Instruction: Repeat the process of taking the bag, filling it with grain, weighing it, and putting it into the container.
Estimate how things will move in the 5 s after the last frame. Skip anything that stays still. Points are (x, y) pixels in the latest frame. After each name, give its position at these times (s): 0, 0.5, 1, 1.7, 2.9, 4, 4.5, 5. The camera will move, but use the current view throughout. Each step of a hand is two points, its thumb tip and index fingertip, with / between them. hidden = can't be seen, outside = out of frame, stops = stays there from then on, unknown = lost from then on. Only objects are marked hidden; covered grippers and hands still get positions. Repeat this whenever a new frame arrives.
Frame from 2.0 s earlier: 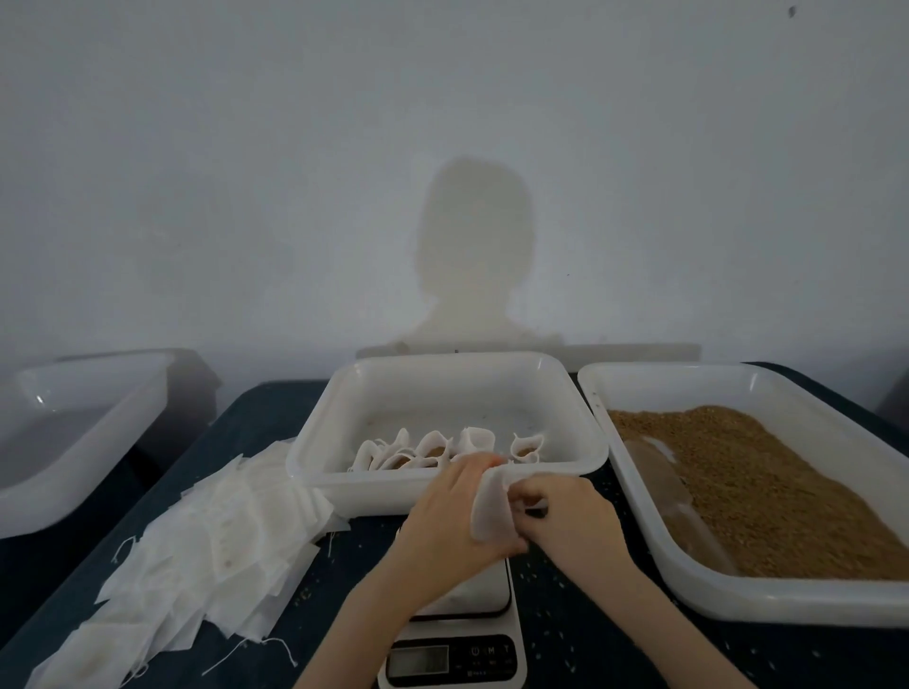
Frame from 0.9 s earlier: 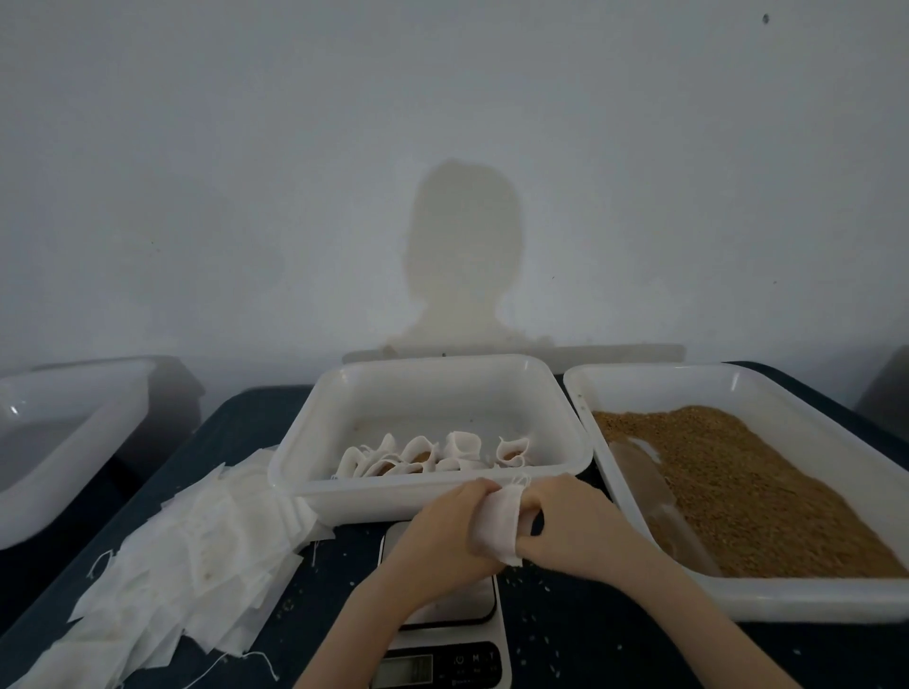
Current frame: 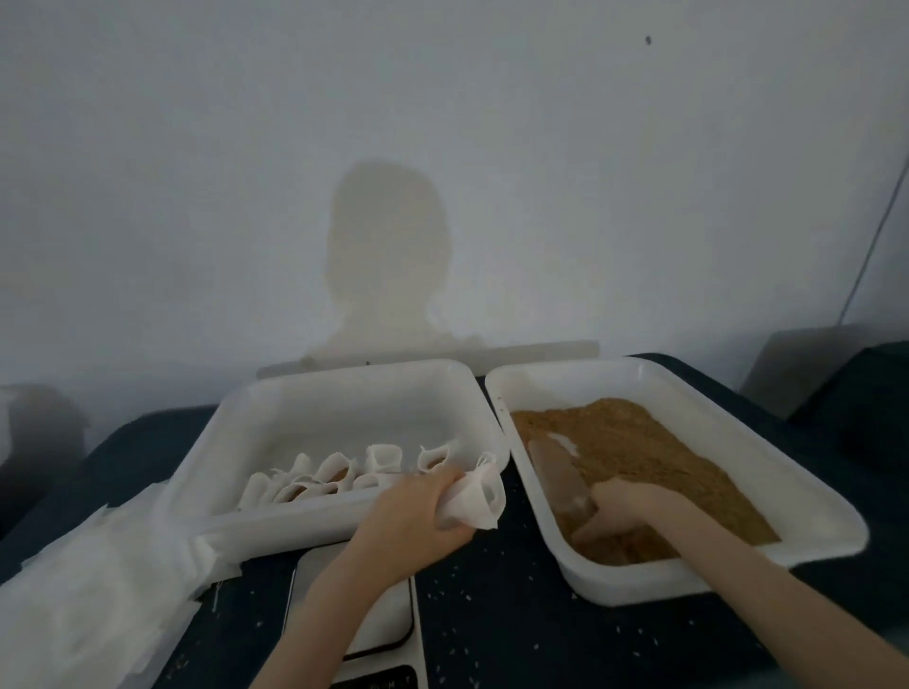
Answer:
small white drawstring bag: (470, 500) (475, 499) (462, 498) (458, 508) (419, 510) (326, 523) (324, 537) (356, 541)
clear plastic scoop: (562, 482) (641, 462) (580, 431) (587, 456) (554, 413) (380, 508) (387, 517) (386, 473)
left hand: (478, 521)/(476, 494) (482, 517)/(481, 488) (472, 516)/(470, 498) (470, 530)/(466, 518) (431, 532)/(424, 520) (342, 539)/(339, 485) (353, 567)/(351, 508) (387, 528)/(365, 504)
right hand: (570, 534)/(603, 536) (656, 457)/(666, 452) (592, 445)/(604, 458) (626, 468)/(634, 466) (578, 438)/(580, 442) (440, 507)/(422, 502) (437, 513)/(413, 491) (407, 429)/(390, 410)

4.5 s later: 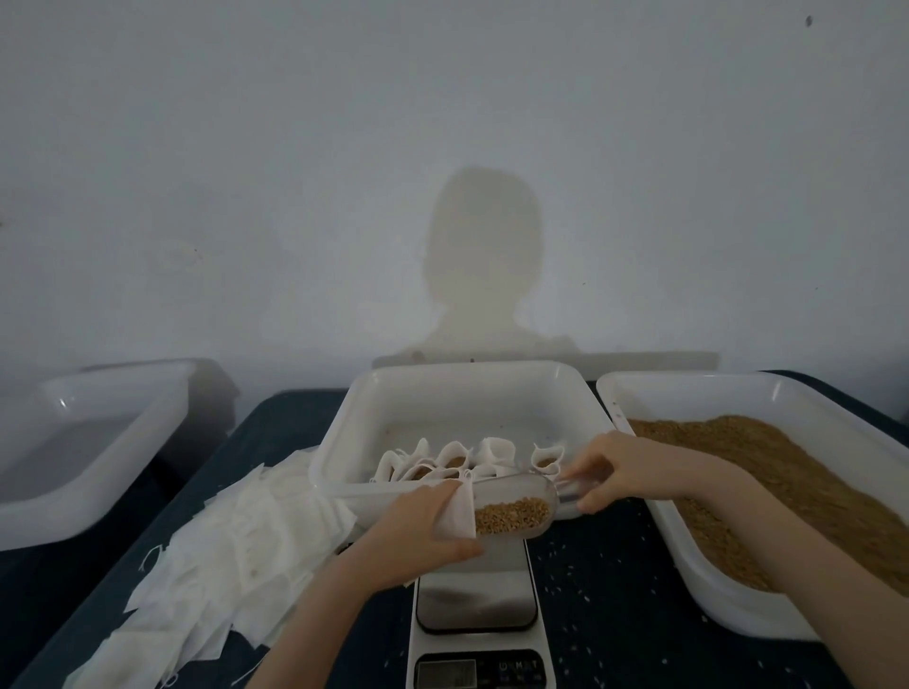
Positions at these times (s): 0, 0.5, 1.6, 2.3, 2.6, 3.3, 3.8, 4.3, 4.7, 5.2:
small white drawstring bag: (453, 517) (480, 526) (498, 501) (496, 521) (493, 542) (474, 546) (474, 546) (474, 546) (474, 546) (461, 553)
clear plastic scoop: (518, 506) (523, 464) (615, 412) (677, 473) (677, 476) (675, 484) stops
left hand: (490, 548)/(482, 493) (520, 516)/(491, 491) (521, 494)/(503, 505) (502, 502)/(505, 508) (502, 537)/(504, 551) (380, 537)/(404, 545) stops
right hand: (568, 509)/(541, 485) (542, 424)/(524, 405) (655, 432)/(655, 426) (709, 497)/(712, 503) (604, 430)/(620, 453) (565, 529)/(566, 559) (572, 525)/(568, 553) (573, 526)/(569, 554) (565, 530)/(559, 551) (461, 541)/(445, 528)

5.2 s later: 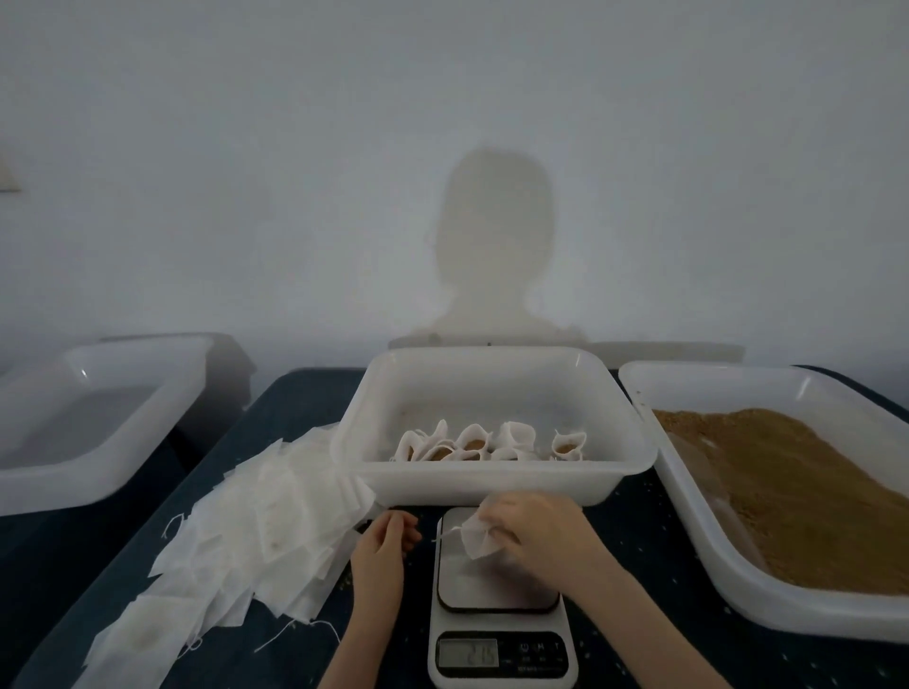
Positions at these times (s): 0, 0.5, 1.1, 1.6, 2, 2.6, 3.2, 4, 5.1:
small white drawstring bag: (481, 534) (526, 385) (549, 449) (542, 442) stops
small white drawstring bag: hidden hidden hidden hidden (264, 530) (296, 481) (503, 524) (499, 512) (529, 520)
left hand: (396, 520)/(418, 527) (398, 518)/(421, 528) (401, 523)/(423, 531) (373, 521)/(380, 508) (281, 523)/(242, 520) (287, 489)/(281, 490) (513, 536)/(508, 519) (505, 560)/(496, 527) (565, 563)/(547, 460)
right hand: (484, 522)/(466, 509) (539, 363)/(536, 369) (544, 431)/(544, 438) (556, 443)/(556, 447) (558, 527)/(560, 529) (559, 538)/(557, 537) (495, 487)/(493, 503) (502, 500)/(484, 499) (525, 503)/(520, 503)

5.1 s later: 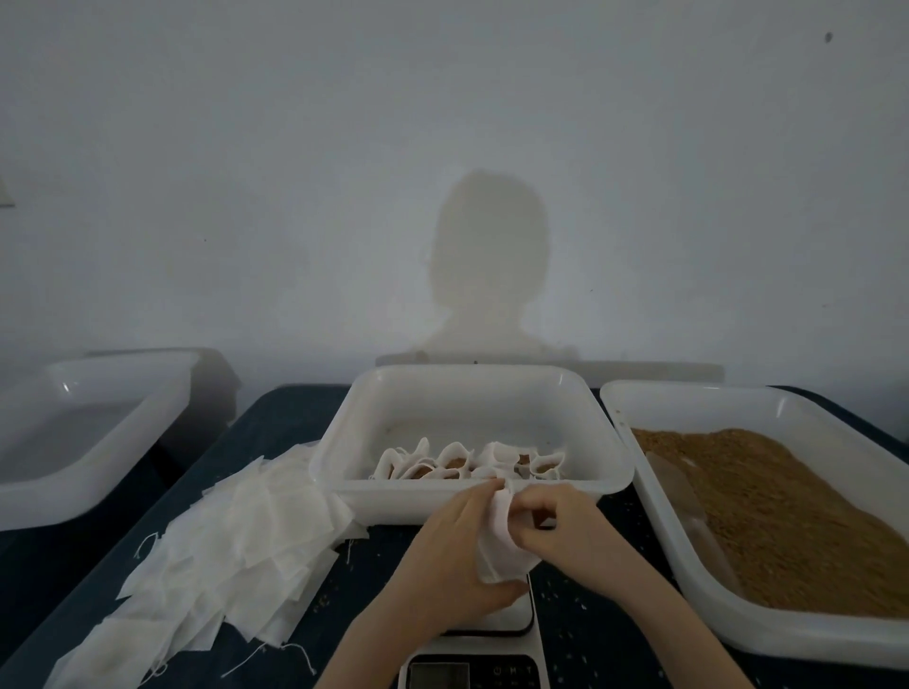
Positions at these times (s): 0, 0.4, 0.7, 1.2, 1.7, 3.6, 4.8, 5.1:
small white drawstring bag: (501, 540) (507, 537) (509, 534) (545, 527) (540, 538) hidden (553, 550) (533, 542)
clear plastic scoop: (680, 494) (680, 494) (680, 494) (681, 494) (698, 494) (793, 497) (712, 479) (619, 486)
left hand: (536, 584)/(520, 479) (519, 566)/(514, 503) (527, 555)/(517, 505) (559, 548)/(549, 494) (560, 550)/(554, 507) unknown
right hand: (497, 523)/(491, 523) (515, 523)/(508, 535) (533, 508)/(529, 520) (696, 554)/(724, 559) (772, 518)/(762, 500) (855, 473)/(833, 468) (808, 494)/(764, 487) (725, 489)/(673, 479)

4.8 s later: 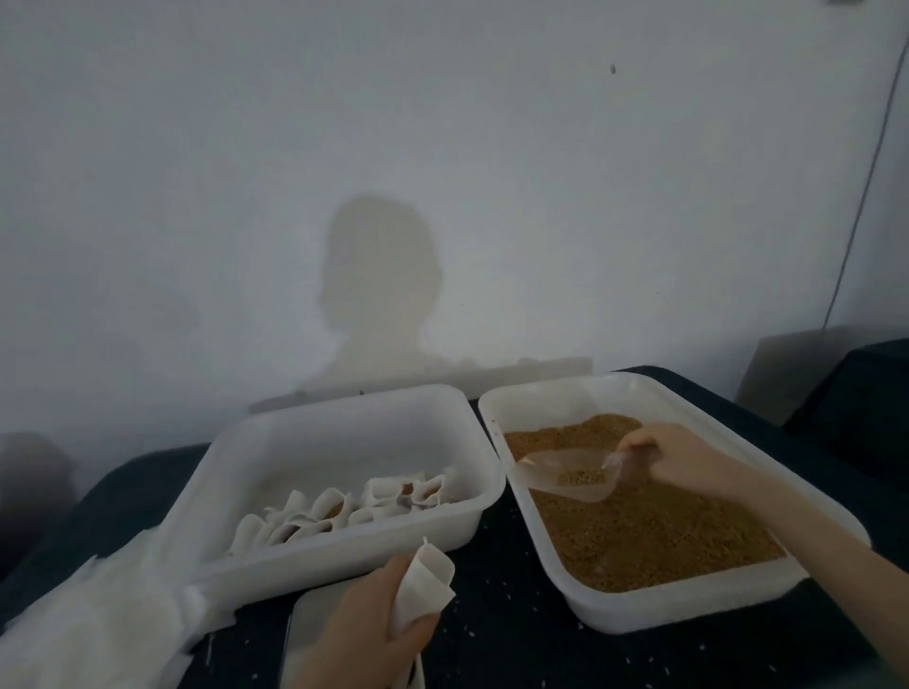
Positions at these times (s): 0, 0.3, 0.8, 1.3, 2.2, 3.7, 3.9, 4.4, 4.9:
small white drawstring bag: (422, 590) (399, 587) (398, 578) (401, 571) (407, 552) (437, 567) (431, 569) (394, 561) (389, 571)
clear plastic scoop: (572, 473) (485, 502) (470, 527) (454, 529) (445, 492) (599, 463) (587, 447) (485, 501) (448, 537)
left hand: (446, 575)/(427, 522) (424, 599)/(420, 555) (414, 594)/(399, 531) (423, 589)/(397, 517) (433, 552)/(392, 504) (471, 573)/(456, 551) (463, 571)/(447, 552) (422, 566)/(405, 544) (416, 585)/(392, 527)
right hand: (647, 470)/(612, 471) (577, 483)/(529, 485) (561, 493)/(512, 494) (530, 485)/(491, 493) (510, 425)/(479, 434) (656, 479)/(652, 481) (651, 473)/(626, 465) (593, 502)/(532, 485) (528, 505)/(486, 521)

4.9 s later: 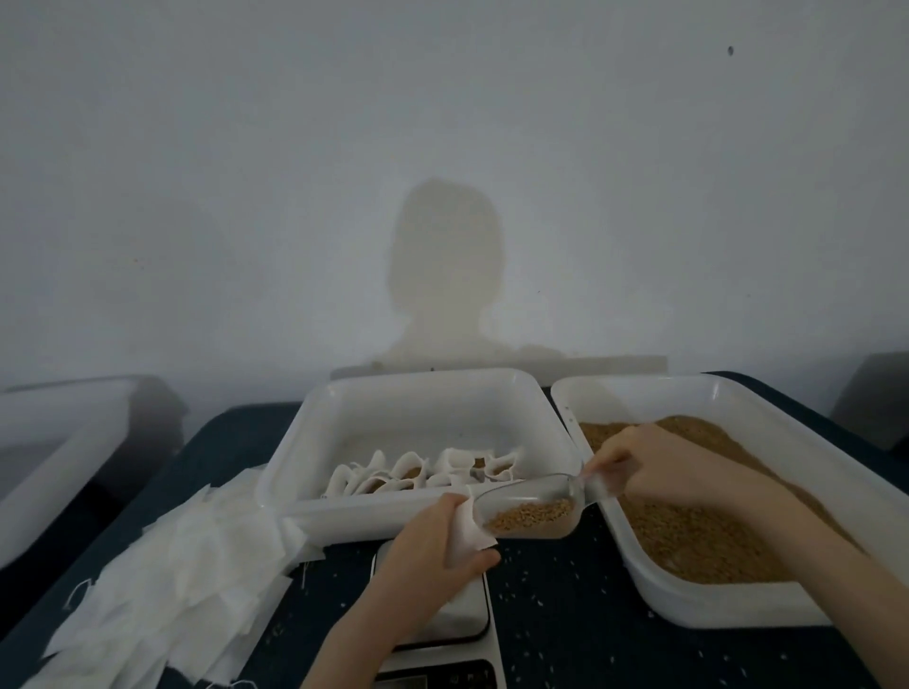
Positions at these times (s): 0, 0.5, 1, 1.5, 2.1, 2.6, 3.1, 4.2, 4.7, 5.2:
small white drawstring bag: (467, 533) (462, 531) (468, 529) (447, 528) (455, 554) (441, 558) (429, 559) (429, 559) (429, 559) (412, 563)
clear plastic scoop: (533, 507) (501, 480) (495, 463) (521, 486) (656, 477) (646, 482) (635, 487) stops
left hand: (499, 546)/(475, 492) (499, 533)/(474, 497) (501, 523)/(475, 512) (462, 509)/(459, 481) (447, 532)/(465, 538) (424, 542)/(439, 543) (330, 543)/(353, 544) (317, 555)/(336, 551) stops
right hand: (614, 487)/(573, 497) (557, 417)/(526, 427) (527, 385)/(527, 419) (607, 458)/(571, 462) (676, 525)/(687, 518) (548, 475)/(552, 479) (513, 532)/(533, 564) (519, 533)/(521, 568) (492, 525)/(491, 554) (404, 569)/(384, 531)

